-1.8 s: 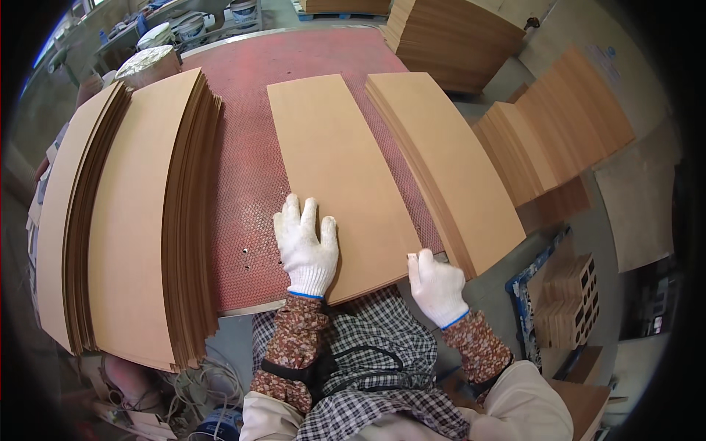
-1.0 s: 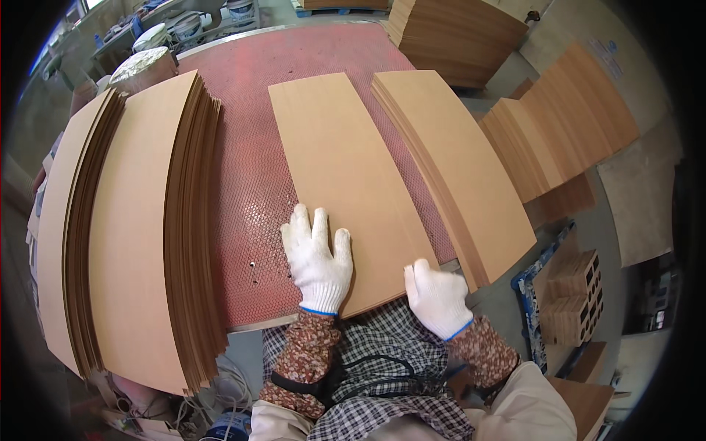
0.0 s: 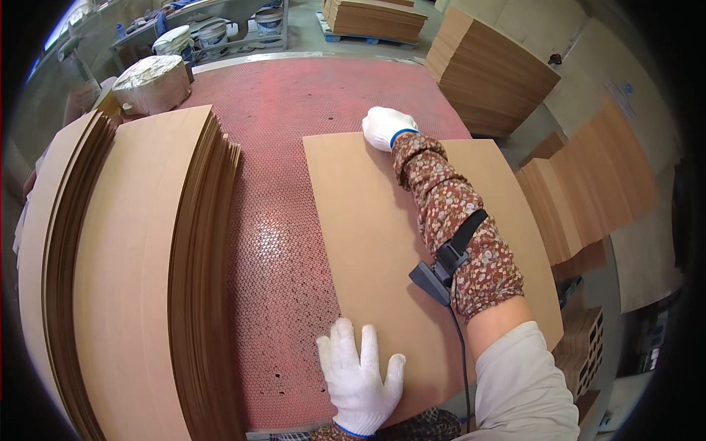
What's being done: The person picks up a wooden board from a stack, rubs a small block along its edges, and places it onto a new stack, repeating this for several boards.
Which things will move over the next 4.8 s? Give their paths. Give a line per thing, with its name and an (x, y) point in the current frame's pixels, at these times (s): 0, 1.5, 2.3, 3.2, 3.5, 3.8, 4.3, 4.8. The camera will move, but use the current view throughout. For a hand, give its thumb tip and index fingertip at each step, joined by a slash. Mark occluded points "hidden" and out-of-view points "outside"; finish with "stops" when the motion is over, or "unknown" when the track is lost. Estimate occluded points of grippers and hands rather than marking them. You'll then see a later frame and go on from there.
small sanding block: hidden (431, 390) hidden hidden hidden hidden (436, 379) (393, 391)
left hand: (396, 360)/(368, 330) (372, 336)/(356, 316) (376, 341)/(356, 320) (394, 354)/(367, 325) (390, 346)/(369, 322) (376, 334)/(359, 316) (376, 339)/(365, 322) (332, 325)/(325, 311)
right hand: (369, 126)/(371, 129) (425, 392)/(438, 399) (390, 258)/(402, 256) (357, 130)/(362, 132) (383, 184)/(390, 181) (397, 276)/(412, 271) (429, 381)/(441, 388) (389, 394)/(403, 404)

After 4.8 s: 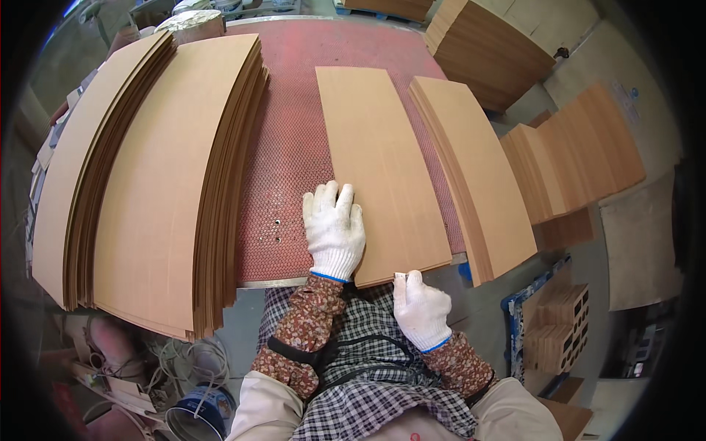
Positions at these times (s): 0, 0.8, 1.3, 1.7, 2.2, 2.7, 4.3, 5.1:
small sanding block: (400, 277) hidden hidden hidden hidden (389, 248) hidden hidden
left hand: (355, 207)/(350, 193) (355, 208)/(347, 186) (382, 268)/(373, 240) (382, 256)/(374, 229) (348, 211)/(342, 193) (349, 213)/(344, 199) (381, 254)/(369, 227) (370, 242)/(361, 217)
right hand: (397, 279)/(409, 290) (362, 133)/(374, 137) (362, 91)/(367, 94) (359, 83)/(363, 85) (356, 133)/(369, 137) (384, 250)/(397, 258) (356, 118)/(364, 120) (348, 94)/(352, 95)

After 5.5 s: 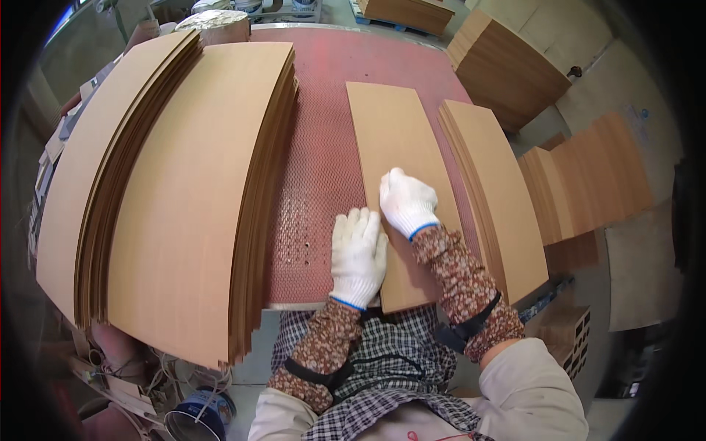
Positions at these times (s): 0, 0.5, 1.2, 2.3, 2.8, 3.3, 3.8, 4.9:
small sanding block: hidden (412, 297) hidden (409, 361) (299, 372) (355, 323) (473, 298) hidden
thin wooden board: (404, 185) (404, 185) (422, 197) (248, 185) (208, 168) (187, 169) stops
left hand: (380, 235)/(373, 216) (389, 240)/(384, 230) (420, 308)/(409, 296) (221, 389)/(214, 367) (163, 382)/(153, 373) (270, 409)/(249, 390) (400, 237)/(384, 215) (403, 245)/(395, 216)
right hand: (383, 182)/(396, 184) (407, 299)/(418, 311) (480, 277)/(482, 285) (416, 360)/(407, 329) (301, 381)/(297, 356) (359, 326)/(357, 319) (470, 298)/(476, 305) (439, 179)/(448, 182)

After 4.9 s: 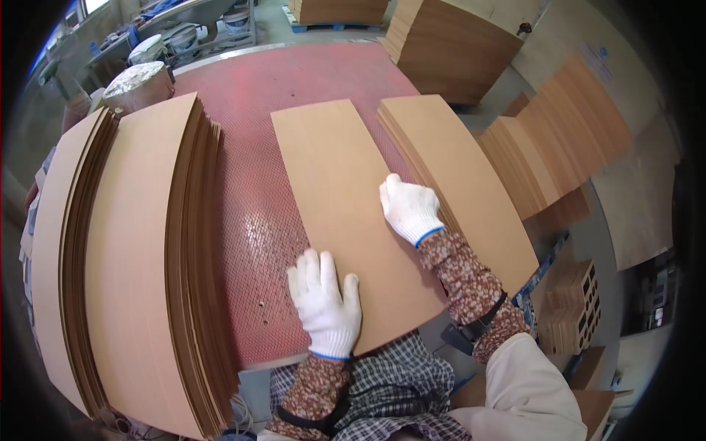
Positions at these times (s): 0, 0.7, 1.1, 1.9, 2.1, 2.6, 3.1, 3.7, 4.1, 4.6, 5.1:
small sanding block: hidden hidden hidden (431, 295) (439, 312) (425, 322) hidden hidden hidden hidden (424, 310)
left hand: (348, 280)/(327, 255) (348, 294)/(320, 267) (356, 289)/(333, 259) (350, 277)/(328, 257) (350, 278)/(327, 256) (347, 274)/(324, 252) (349, 280)/(327, 256) (394, 361)/(369, 341) (388, 344)/(367, 321) (343, 265)/(323, 243) (350, 277)/(329, 259)
right hand: (382, 190)/(394, 190) (327, 98)/(339, 102) (355, 124)/(365, 124) (427, 298)/(440, 304) (434, 315)/(446, 322) (421, 325)/(434, 332) (374, 206)/(388, 209) (351, 146)/(357, 146) (355, 148)/(360, 146) (374, 203)/(387, 202) (420, 314)/(431, 321)

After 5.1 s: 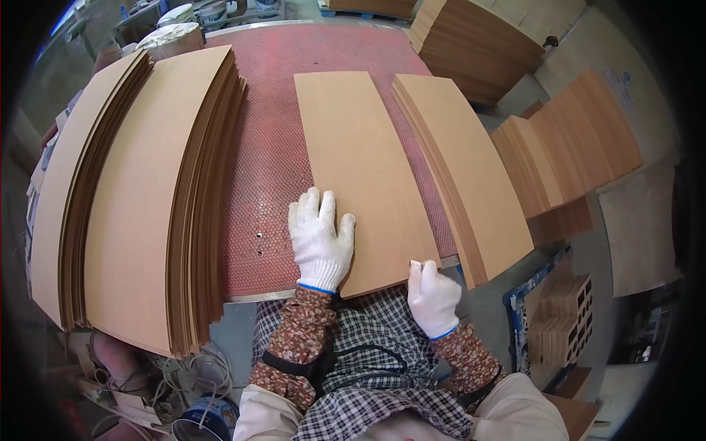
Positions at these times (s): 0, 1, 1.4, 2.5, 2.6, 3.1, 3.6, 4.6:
small sanding block: (416, 265) (373, 185) hidden hidden hidden (401, 271) (388, 287) hidden
left hand: (346, 217)/(329, 195) (347, 218)/(330, 192) (364, 244)/(346, 213) (352, 197)/(334, 170) (348, 210)/(329, 181) (345, 216)/(327, 194) (335, 216)/(328, 196) (366, 254)/(354, 227)
right hand: (411, 267)/(422, 277) (370, 187)/(384, 192) (361, 106)/(365, 106) (362, 118)/(372, 121) (365, 149)/(379, 151) (396, 273)/(407, 284) (383, 290)/(396, 300) (346, 104)/(355, 108)

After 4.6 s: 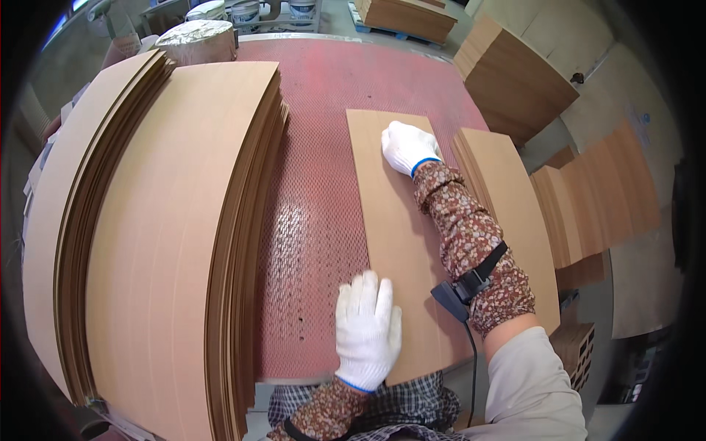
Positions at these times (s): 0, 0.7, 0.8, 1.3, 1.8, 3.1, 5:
small sanding block: hidden hidden hidden (396, 259) (404, 348) hidden (431, 328)
left hand: (393, 313)/(385, 286) (367, 277)/(357, 245) (366, 275)/(356, 243) (362, 271)/(354, 246) (360, 274)/(353, 251) (377, 339)/(369, 309) (366, 279)/(362, 265)
right hand: (385, 136)/(392, 140) (365, 102)/(372, 106) (368, 118)/(376, 124) (390, 265)/(406, 268) (398, 348)/(409, 362) (362, 150)/(370, 152) (426, 330)/(432, 342)

